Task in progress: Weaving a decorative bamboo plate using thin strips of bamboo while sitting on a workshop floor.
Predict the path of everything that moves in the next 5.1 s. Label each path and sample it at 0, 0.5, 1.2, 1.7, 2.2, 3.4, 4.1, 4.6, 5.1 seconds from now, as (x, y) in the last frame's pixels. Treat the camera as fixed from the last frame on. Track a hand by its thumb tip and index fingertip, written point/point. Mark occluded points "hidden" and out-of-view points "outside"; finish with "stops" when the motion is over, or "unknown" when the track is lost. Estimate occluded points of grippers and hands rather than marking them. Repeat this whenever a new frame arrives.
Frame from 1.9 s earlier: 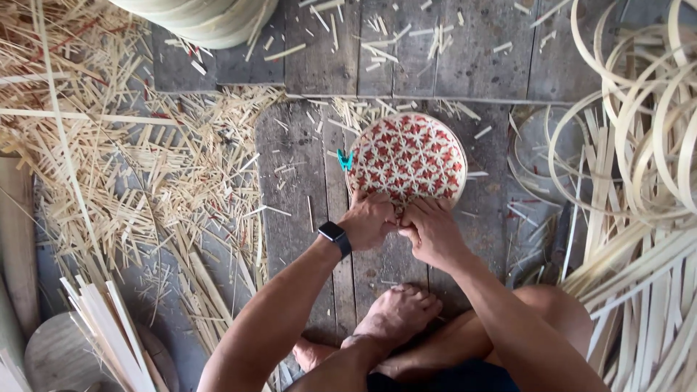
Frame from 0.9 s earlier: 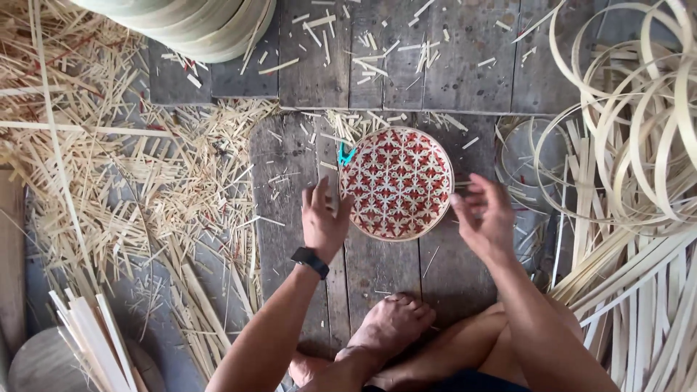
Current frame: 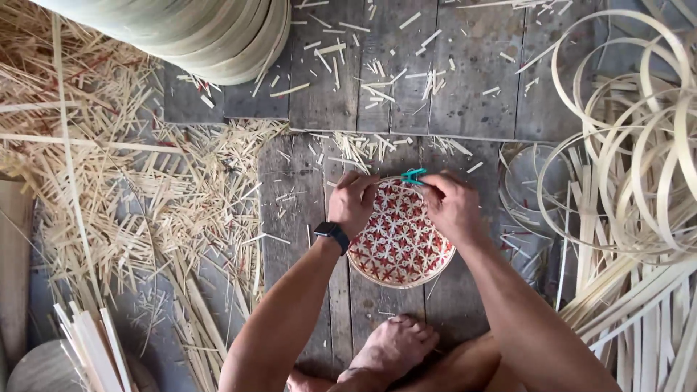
red-patterned woven bamboo plate: (400, 232) (405, 233) (398, 237) (400, 234) (402, 228) (420, 229) hidden hidden hidden
teal plastic clip: (413, 176) (456, 160) stops
red-patterned woven bamboo plate: hidden hidden hidden hidden hidden hidden hidden outside (394, 204)
left hand: (372, 184)/(375, 178) (375, 184)/(379, 176) (425, 195)/(424, 190) (422, 186)/(424, 183) (386, 163)/(385, 156) (346, 198)/(356, 199) (364, 240)/(363, 232) (359, 232)/(357, 223) (318, 221)/(333, 221)
right hand: (423, 185)/(426, 174) (452, 181)/(464, 159) (441, 209)/(447, 206) (447, 210)/(450, 210) (449, 228)/(463, 217) (490, 235)/(494, 224) outside outside (425, 272)/(425, 270)

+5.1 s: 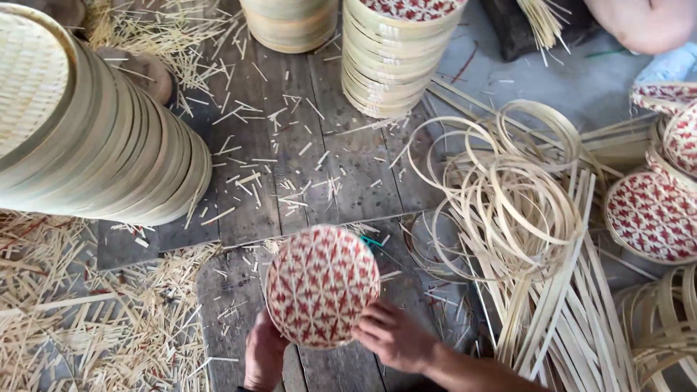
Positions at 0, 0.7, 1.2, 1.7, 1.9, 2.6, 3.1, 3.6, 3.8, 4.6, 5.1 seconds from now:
teal plastic clip: (370, 243) (370, 243) (370, 243) (370, 243) (370, 243) (370, 243) (349, 252) (333, 261) (328, 266) (330, 259) (330, 259)
red-patterned woven bamboo plate: (322, 286) (341, 302) (341, 302) (341, 287) (339, 296) (334, 312) (338, 315) (340, 319) (338, 319) (336, 308) (341, 305)
thin bamboo rim hoop: hidden (503, 184) (333, 293) (341, 294) (338, 301) (334, 315) (337, 317) (339, 321) (337, 321) (333, 309) (338, 306)
left hand: (265, 323)/(280, 320) (281, 304)/(274, 289) (273, 288)/(273, 274) (314, 249)/(316, 244) (313, 257)/(313, 245) (297, 277)/(304, 262) (312, 272)/(316, 266) (312, 278)/(317, 269) (312, 278)/(315, 267) (324, 368)/(314, 354) (331, 369)/(324, 358)
right hand: (356, 335)/(355, 333) (488, 257)/(476, 254) (389, 295)/(387, 268) (383, 275)/(385, 273) (380, 277)/(382, 274) (376, 266)/(382, 257) (356, 260)/(356, 242) (354, 253)/(348, 253) (348, 258)/(341, 254) (363, 359)/(364, 354) (366, 365)/(362, 355)

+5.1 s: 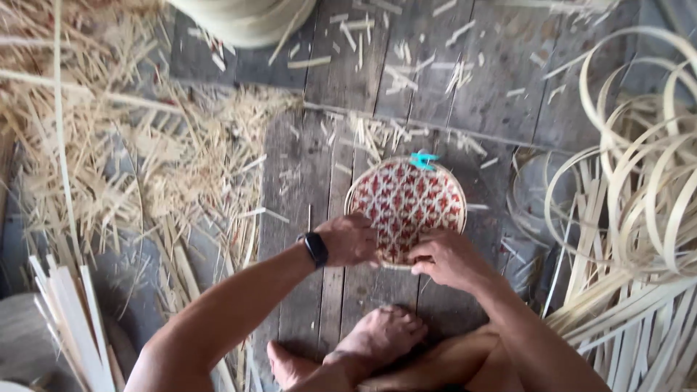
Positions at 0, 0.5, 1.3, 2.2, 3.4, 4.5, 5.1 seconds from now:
red-patterned woven bamboo plate: (406, 211) (405, 209) (403, 195) (405, 214) stops
thin bamboo rim hoop: (406, 212) (405, 210) (403, 196) (404, 214) (401, 210) (404, 216) (401, 217)
left hand: (376, 266)/(371, 253) (377, 263)/(367, 251) (367, 250)/(372, 240) (391, 278)/(380, 263) (392, 275)/(383, 250) (388, 265)/(376, 243) (385, 270)/(381, 251)
right hand: (414, 279)/(411, 268) (404, 276)/(410, 269) (417, 253)/(412, 254) (384, 180)/(387, 168) (373, 165)/(382, 160) (457, 196)/(470, 201) (411, 268)/(410, 268)

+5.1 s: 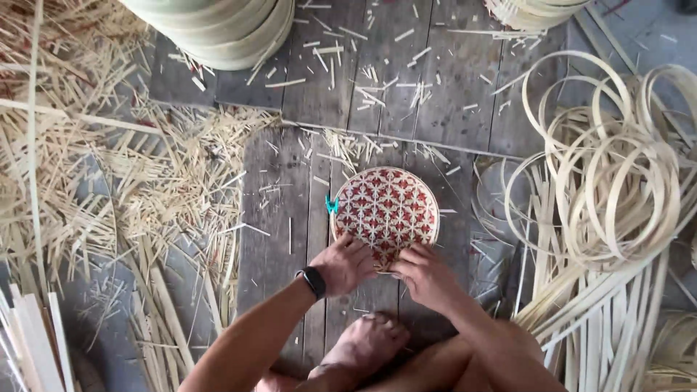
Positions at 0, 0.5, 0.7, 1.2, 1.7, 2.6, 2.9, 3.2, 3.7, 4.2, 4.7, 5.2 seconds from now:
red-patterned woven bamboo plate: (386, 219) (385, 207) (387, 207) (389, 213) (387, 221) (387, 202) (388, 200) (388, 201) (389, 199) stops
thin bamboo rim hoop: (386, 220) (385, 208) (387, 209) (389, 214) (387, 221) (387, 203) (388, 200) (388, 201) (389, 199) stops
left hand: (375, 271)/(369, 253) (374, 262)/(371, 253) (374, 261)/(367, 252) (366, 269)/(362, 253) (372, 270)/(358, 257) (360, 255)/(364, 246) (366, 250)/(371, 238) (363, 251)/(362, 249) (354, 250)/(363, 247) (361, 244)/(363, 243) (363, 249)/(365, 244) (363, 243)/(375, 240)
right hand: (398, 268)/(397, 267) (401, 261)/(394, 260) (399, 258)/(396, 252) (374, 234)/(364, 216) (347, 188)/(341, 191) (389, 261)/(384, 255) (390, 257)/(384, 248) (383, 256)/(382, 248) (384, 253)/(383, 247) (380, 249)/(373, 244) (381, 256)/(380, 248) (381, 249)/(384, 245)

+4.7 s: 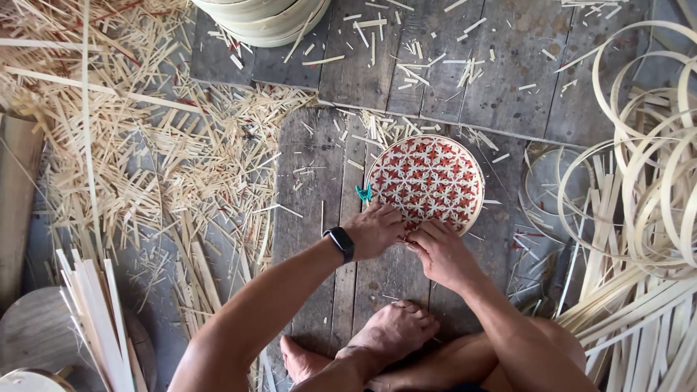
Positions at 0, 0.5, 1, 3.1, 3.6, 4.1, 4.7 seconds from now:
red-patterned woven bamboo plate: (425, 189) (427, 185) (427, 179) (424, 168) (395, 157) (411, 167) (460, 211)
thin bamboo rim hoop: (425, 189) (427, 185) (427, 179) (424, 168) (395, 157) (411, 167) (460, 211)
right hand: (411, 248)/(411, 241) (412, 242)/(416, 238) (409, 238)/(414, 234) (427, 226)/(426, 218) (407, 210)/(404, 203) (432, 235)/(423, 232) (458, 250)/(467, 240)

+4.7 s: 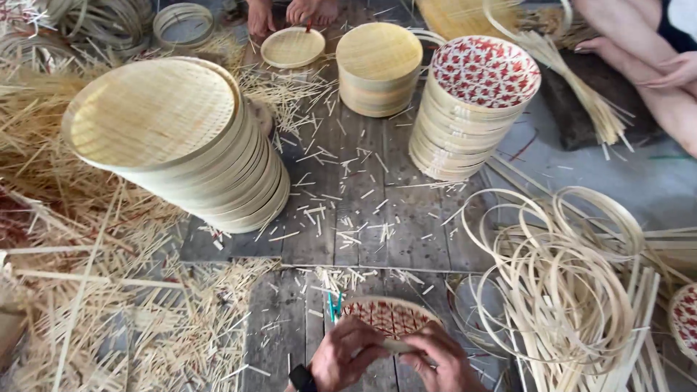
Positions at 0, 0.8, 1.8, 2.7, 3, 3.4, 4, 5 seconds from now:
teal plastic clip: (334, 307) (334, 307) (334, 307) (334, 307) (334, 307) (334, 307) (399, 270) (418, 279)
red-patterned woven bamboo plate: (389, 321) (377, 311) (377, 325) (374, 318) (377, 325) (375, 323) (380, 343) (396, 353)
thin bamboo rim hoop: (389, 321) (377, 311) (377, 325) (374, 318) (377, 325) (375, 323) (380, 343) (396, 353)
left hand: (385, 356)/(379, 344) (376, 333)/(373, 324) (334, 345)/(331, 346) (376, 378)/(374, 370) (370, 382)/(370, 379) (336, 339)/(325, 315) (336, 354)/(329, 324) (395, 311)/(398, 305)
right hand: (402, 359)/(405, 347) (401, 330)/(401, 324) (417, 347)/(421, 342) (398, 371)/(397, 361) (401, 380)/(401, 374) (406, 311)/(413, 289) (403, 278)/(406, 269) (419, 314)/(423, 317)

